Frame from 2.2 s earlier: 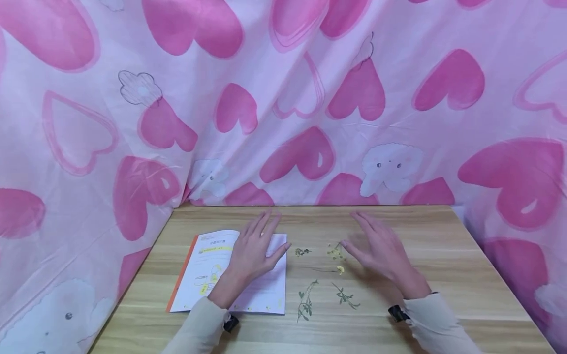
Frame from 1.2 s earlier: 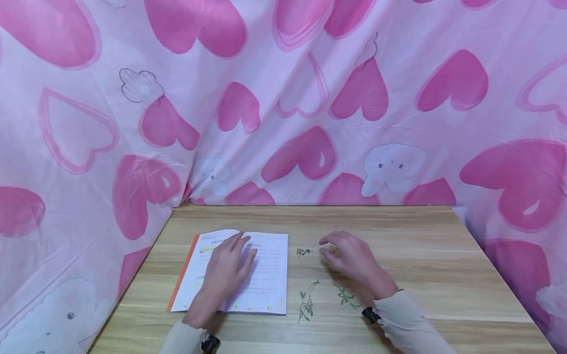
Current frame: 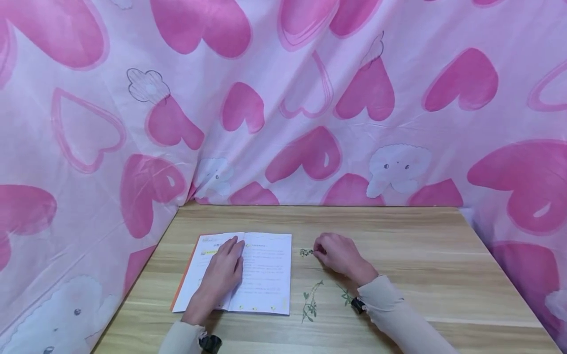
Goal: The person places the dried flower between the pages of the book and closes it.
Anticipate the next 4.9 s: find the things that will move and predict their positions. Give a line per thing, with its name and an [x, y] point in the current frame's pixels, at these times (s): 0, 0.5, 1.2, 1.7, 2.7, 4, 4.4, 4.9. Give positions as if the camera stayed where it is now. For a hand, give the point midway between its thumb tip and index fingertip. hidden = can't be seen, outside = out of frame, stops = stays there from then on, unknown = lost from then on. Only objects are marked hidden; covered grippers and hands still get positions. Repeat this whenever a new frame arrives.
small dark dried flower sprig: [306, 253] [306, 252] [305, 251] [295, 250] [263, 261] stops
right hand: [316, 255] [317, 254] [317, 254] [309, 253] [275, 261] [285, 249] stops

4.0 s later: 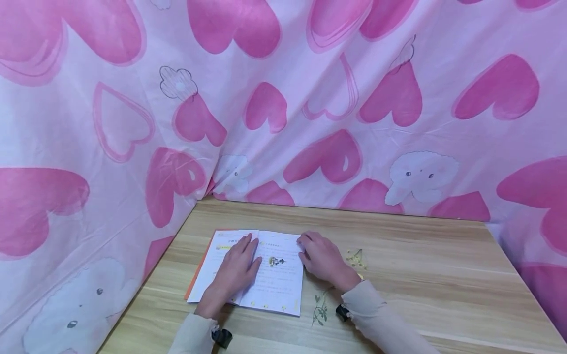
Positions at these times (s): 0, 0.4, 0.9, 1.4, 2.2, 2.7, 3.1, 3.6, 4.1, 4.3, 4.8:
left hand: [259, 250] [263, 252] [296, 290] [299, 294] [301, 288] [301, 288] [285, 275] [270, 265] [252, 256] [247, 255] [236, 255]

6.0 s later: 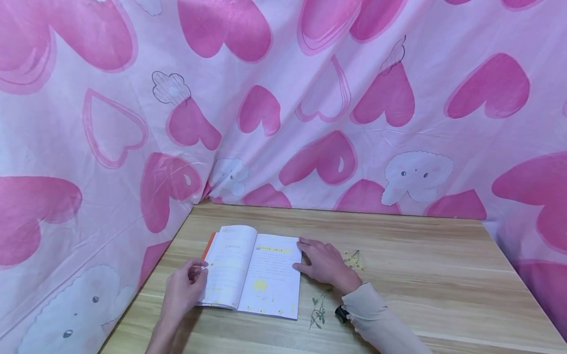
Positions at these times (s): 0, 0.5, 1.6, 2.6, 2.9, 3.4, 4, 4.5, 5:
left hand: [204, 271] [199, 274] [217, 264] unknown
right hand: [296, 256] [296, 256] [296, 256] [345, 243] [358, 250] [362, 254] stops

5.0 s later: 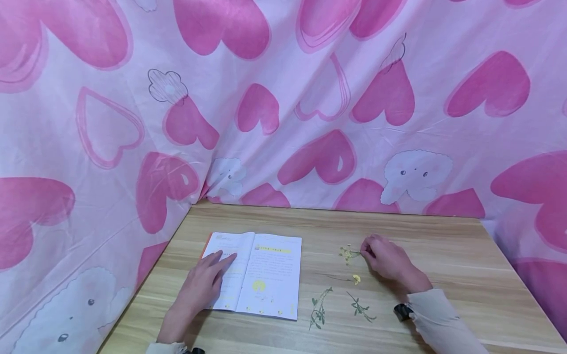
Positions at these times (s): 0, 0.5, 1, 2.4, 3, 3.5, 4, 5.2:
branched yellow dried flower sprig: [348, 254] [347, 255] [343, 255] [300, 260] [277, 261] [272, 262] stops
right hand: [366, 256] [365, 256] [362, 252] [317, 255] [293, 257] [288, 259] [285, 263] [296, 253]

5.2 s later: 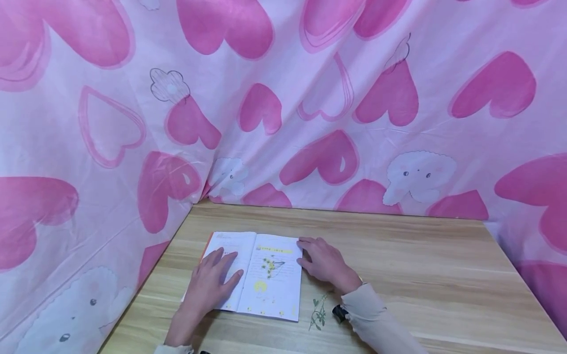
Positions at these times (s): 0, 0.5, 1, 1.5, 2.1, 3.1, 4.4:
left hand: [238, 265] [241, 266] [281, 297] [292, 311] [297, 301] [290, 289] [253, 274]

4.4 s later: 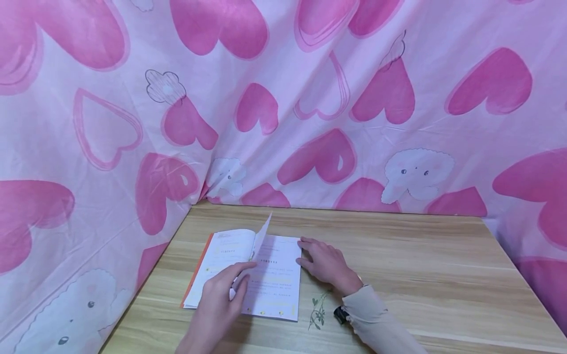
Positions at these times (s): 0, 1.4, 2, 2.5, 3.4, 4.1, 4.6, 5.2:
left hand: [251, 274] [208, 266] [200, 265] [196, 273] [203, 279] [235, 269] [242, 271] [244, 272]

